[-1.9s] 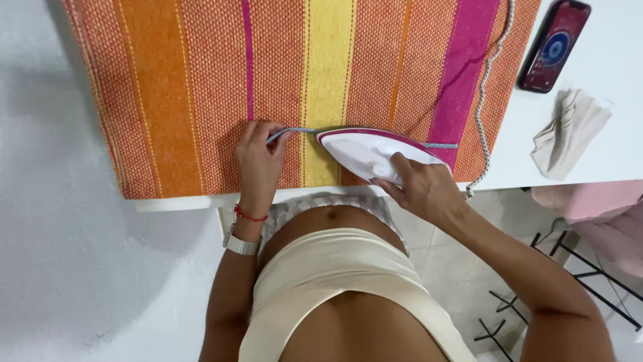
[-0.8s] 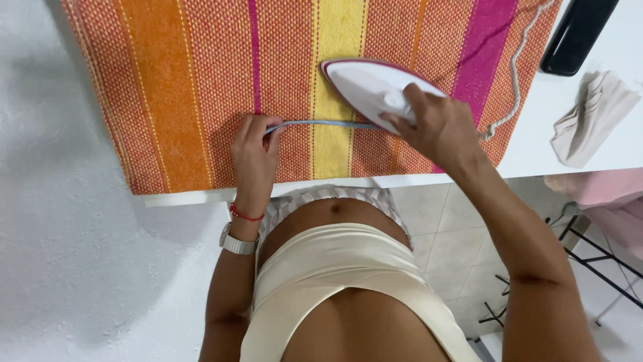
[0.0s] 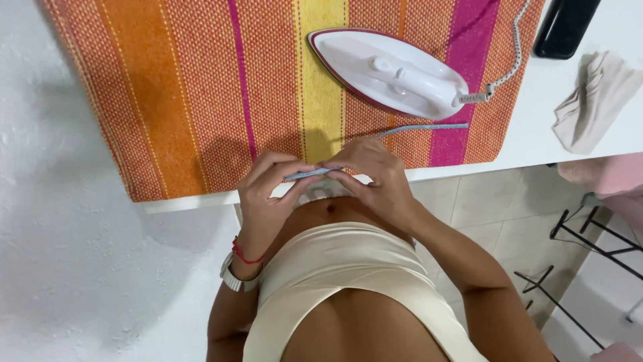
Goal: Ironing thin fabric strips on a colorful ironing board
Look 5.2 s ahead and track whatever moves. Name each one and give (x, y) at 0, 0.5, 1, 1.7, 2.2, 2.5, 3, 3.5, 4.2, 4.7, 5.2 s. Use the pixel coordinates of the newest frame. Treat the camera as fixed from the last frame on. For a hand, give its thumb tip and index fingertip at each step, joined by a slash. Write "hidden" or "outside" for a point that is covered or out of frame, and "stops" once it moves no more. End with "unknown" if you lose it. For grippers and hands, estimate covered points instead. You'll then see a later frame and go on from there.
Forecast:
thin light blue fabric strip: (380, 135) (394, 143) (395, 145) (400, 148) (397, 147) (397, 149) (394, 146) (387, 137) (364, 134) stops
left hand: (315, 176)/(312, 167) (330, 184)/(329, 180) (340, 182)/(331, 177) (335, 181)/(329, 168) (329, 178)/(327, 169) (330, 178)/(327, 170) (324, 173)/(322, 166) (310, 162)/(310, 152) (272, 128)/(266, 128) stops
right hand: (325, 173)/(322, 166) (346, 178)/(341, 175) (343, 178)/(345, 177) (341, 178)/(343, 176) (342, 178)/(342, 177) (342, 179)/(343, 178) (339, 175)/(342, 174) (327, 161)/(328, 157) (324, 157)/(309, 143) (315, 154)/(300, 141) (307, 156)/(293, 144)

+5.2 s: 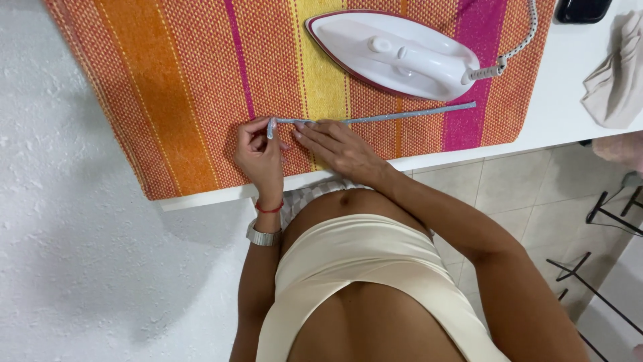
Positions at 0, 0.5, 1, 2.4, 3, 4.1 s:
white and magenta iron: (398, 56) (398, 56) (398, 56) (371, 126) (344, 129) (335, 128)
thin light blue fabric strip: (366, 119) (367, 119) (367, 119) (281, 121) (260, 125) (251, 128)
left hand: (272, 122)/(268, 121) (271, 126)/(267, 124) (270, 124)/(266, 124) (261, 127)/(252, 123) (257, 129)/(246, 123) (248, 136)/(234, 129)
right hand: (311, 147)/(296, 135) (309, 138)/(289, 131) (316, 137)/(293, 129) (362, 151)/(382, 134) (335, 155)/(350, 140) (328, 156)/(339, 138)

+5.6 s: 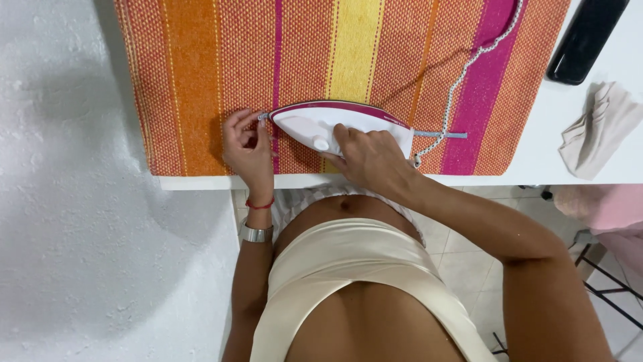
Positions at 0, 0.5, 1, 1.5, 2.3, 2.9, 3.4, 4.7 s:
white and magenta iron: (344, 132) (341, 130) (344, 131) (339, 131) (319, 126) (307, 116) (293, 114) (302, 117)
thin light blue fabric strip: (427, 134) (425, 132) (426, 131) (423, 132) (410, 133) stops
left hand: (258, 122)/(244, 112) (260, 117)/(246, 110) (257, 120)/(237, 112) (252, 117)/(236, 114) (169, 112)/(152, 100) (162, 117)/(153, 100) (159, 120)/(153, 105) (161, 120)/(159, 106)
right hand: (326, 156)/(344, 141) (324, 156)/(343, 139) (327, 157)/(345, 142) (321, 157)/(340, 140) (304, 150)/(320, 131) (294, 133)/(313, 117) (281, 127)/(301, 109) (289, 131)/(308, 114)

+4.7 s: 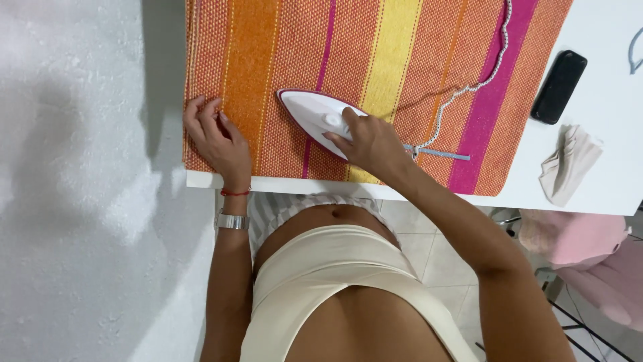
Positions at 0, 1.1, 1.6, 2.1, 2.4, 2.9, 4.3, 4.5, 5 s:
white and magenta iron: (344, 127) (406, 155) (446, 142) (453, 163) (442, 160) (413, 151) (439, 150) (452, 160) (486, 155)
thin light blue fabric strip: (432, 152) (432, 152) (432, 152) (378, 142) (372, 139) (338, 131) (383, 141) (386, 140) (391, 142)
left hand: (217, 113)/(221, 99) (329, 148)/(316, 115) (323, 142)/(315, 114) (313, 118)/(297, 118) (315, 118)/(293, 121) (309, 118)/(296, 124) (311, 113)/(298, 122) (311, 112)/(296, 121) (298, 114)/(291, 121)
right hand: (331, 138)/(347, 125) (401, 170)/(417, 161) (436, 149)/(454, 146) (444, 178)/(458, 167) (433, 177)/(446, 166) (400, 169)/(414, 158) (433, 164)/(448, 156) (445, 173)/(460, 166) (483, 161)/(498, 156)

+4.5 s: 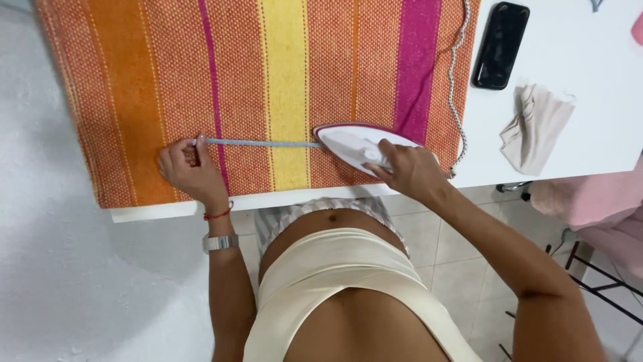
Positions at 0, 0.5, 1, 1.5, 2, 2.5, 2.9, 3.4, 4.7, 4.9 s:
white and magenta iron: (377, 152) (419, 139) (442, 110) (442, 110) (442, 110) (439, 107) (413, 118) (357, 131) (280, 127) (270, 127)
thin light blue fabric strip: (296, 145) (305, 145) (312, 146) (292, 142) (256, 127) (260, 128) (250, 128) (235, 128) (192, 128) (180, 128)
left hand: (204, 132)/(194, 143) (198, 134)/(190, 143) (206, 147)/(207, 139) (193, 139)/(190, 136) (136, 120)/(133, 113) (135, 122)/(122, 117) (147, 118)/(132, 121) (136, 121)/(131, 124) stops
right hand: (371, 167)/(388, 157) (415, 146)/(434, 138) (405, 145)/(404, 139) (389, 146)/(384, 142) (356, 133)/(357, 128) (446, 113)/(466, 97) (413, 136)/(425, 124) (355, 152)/(367, 135) (271, 144)/(286, 125) (261, 146)/(275, 127)

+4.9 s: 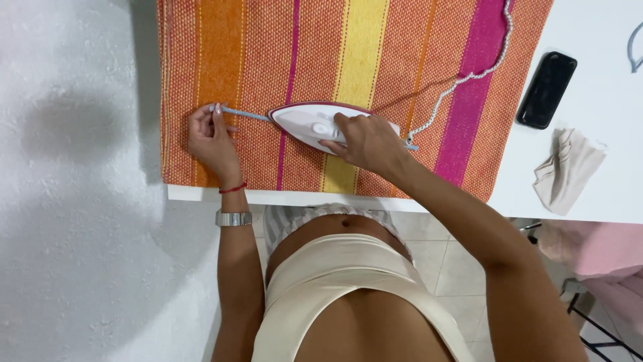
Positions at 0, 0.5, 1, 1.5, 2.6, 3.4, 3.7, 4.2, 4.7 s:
white and magenta iron: (336, 130) (304, 120) (291, 116) (282, 114) (280, 114) (287, 111) (329, 124) (383, 149) (416, 161)
thin light blue fabric strip: (259, 118) (387, 143) (392, 145) stops
left hand: (217, 107)/(213, 108) (218, 109)/(213, 107) (210, 112)/(209, 108) (179, 123)/(183, 112) (184, 123)/(190, 114) (186, 122)/(190, 112) (219, 112)/(213, 86) (292, 104)/(273, 72) (292, 105)/(274, 73)
right hand: (328, 145)/(342, 130) (292, 135)/(305, 118) (278, 133)/(293, 112) (268, 132)/(282, 111) (269, 133)/(282, 110) (272, 127)/(289, 105) (314, 131)/(332, 121) (377, 165)/(392, 154) (415, 175)/(431, 169)

